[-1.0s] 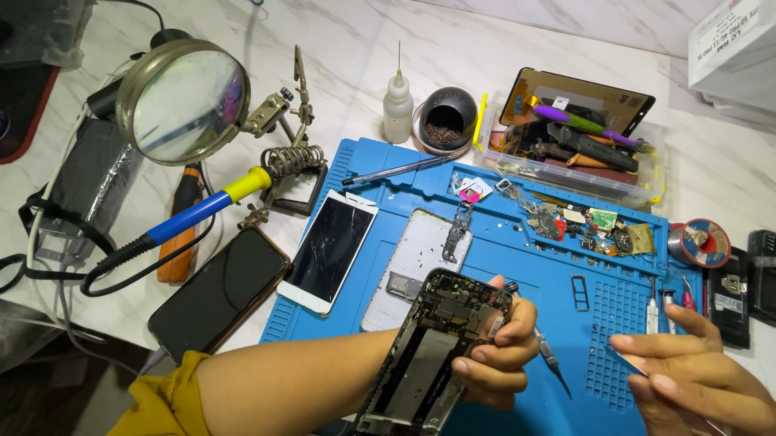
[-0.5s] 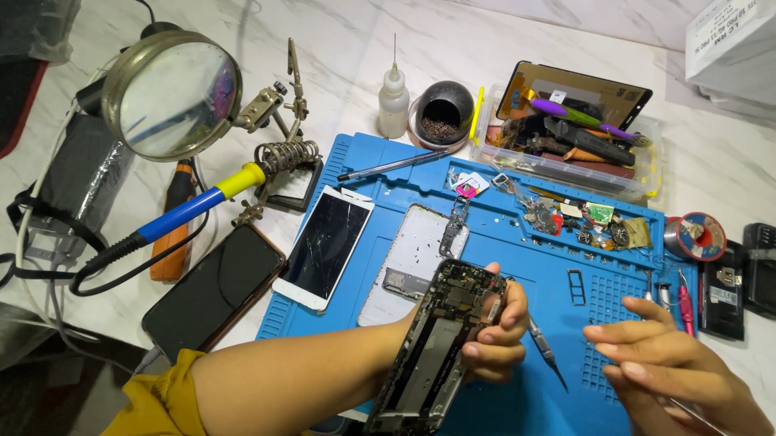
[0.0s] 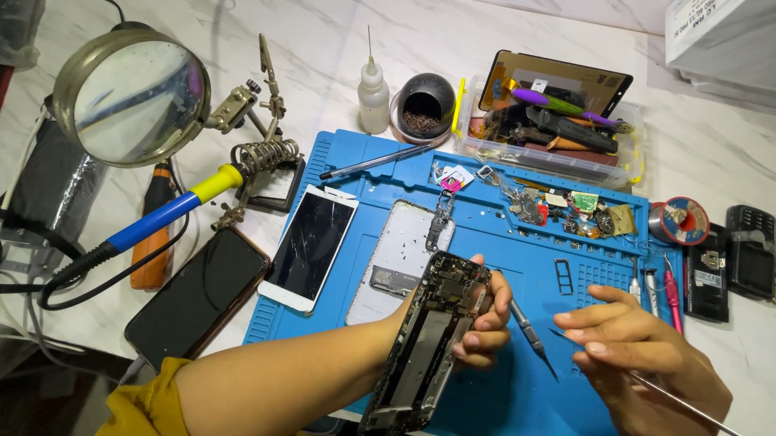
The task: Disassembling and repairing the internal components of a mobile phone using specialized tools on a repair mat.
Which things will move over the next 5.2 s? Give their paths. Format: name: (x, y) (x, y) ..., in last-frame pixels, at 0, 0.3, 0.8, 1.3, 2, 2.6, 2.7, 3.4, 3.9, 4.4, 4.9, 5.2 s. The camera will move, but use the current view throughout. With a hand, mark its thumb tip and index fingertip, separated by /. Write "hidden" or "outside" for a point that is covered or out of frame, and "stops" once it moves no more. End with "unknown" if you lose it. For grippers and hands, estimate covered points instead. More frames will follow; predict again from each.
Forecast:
opened black smartphone with exposed circuit board: (427, 343) (425, 341) (428, 336) (446, 334) (479, 335) (534, 366) (534, 366) (449, 341) (453, 347) (443, 348) (460, 343) (465, 331)
thin flat metal pry tool: (649, 384) (647, 383) (650, 388) (660, 393) (660, 395) outside (740, 435) (561, 381) (555, 380) (529, 422) (539, 422) (574, 411)
left hand: (483, 259)/(498, 307) (477, 253)/(498, 300) (464, 242)/(489, 290) (435, 226)/(459, 287) (450, 244)/(468, 290) (545, 364)/(549, 346) (547, 368)/(548, 348) (460, 255)/(454, 286) (463, 268)/(462, 305) (452, 269)/(453, 302) (472, 255)/(474, 284) (379, 234)/(464, 256)
right hand: (576, 353)/(586, 346) (575, 354)/(588, 346) (579, 358)/(592, 353) (581, 360)/(591, 355) (586, 364)/(596, 358) (639, 386)/(651, 380) (637, 391)/(651, 384) (495, 375)/(499, 366) (486, 375)/(496, 372) (478, 382)/(485, 380) (482, 380)/(493, 377) (500, 368)/(509, 363)

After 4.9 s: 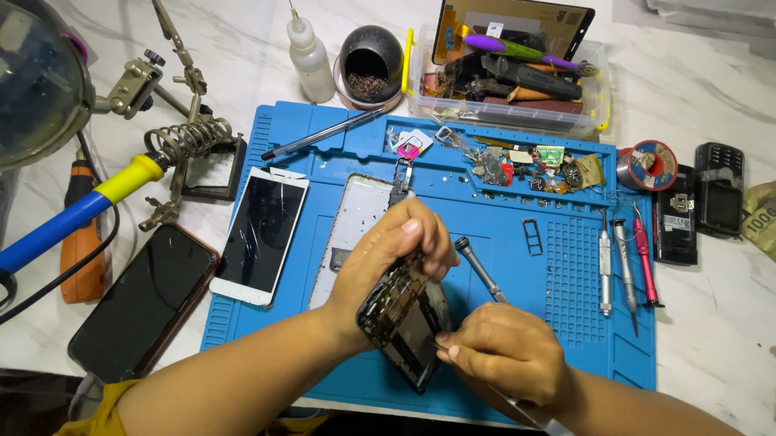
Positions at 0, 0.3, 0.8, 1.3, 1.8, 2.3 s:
opened black smartphone with exposed circuit board: (406, 322) (405, 311) (438, 314) (428, 313) (428, 313) (442, 327)
thin flat metal pry tool: (497, 391) (531, 376) (533, 347) (524, 342) (522, 363) (651, 343)
left hand: (412, 225)/(419, 256) (299, 215)/(399, 228) (447, 266)/(457, 244) (432, 259)/(435, 257) (437, 277)/(436, 254) outside/(488, 279)
right hand: (439, 354)/(449, 351) (458, 340)/(463, 336) (464, 337)/(471, 333) (456, 335)/(470, 335) (457, 337)/(463, 339) (561, 328)/(569, 322)

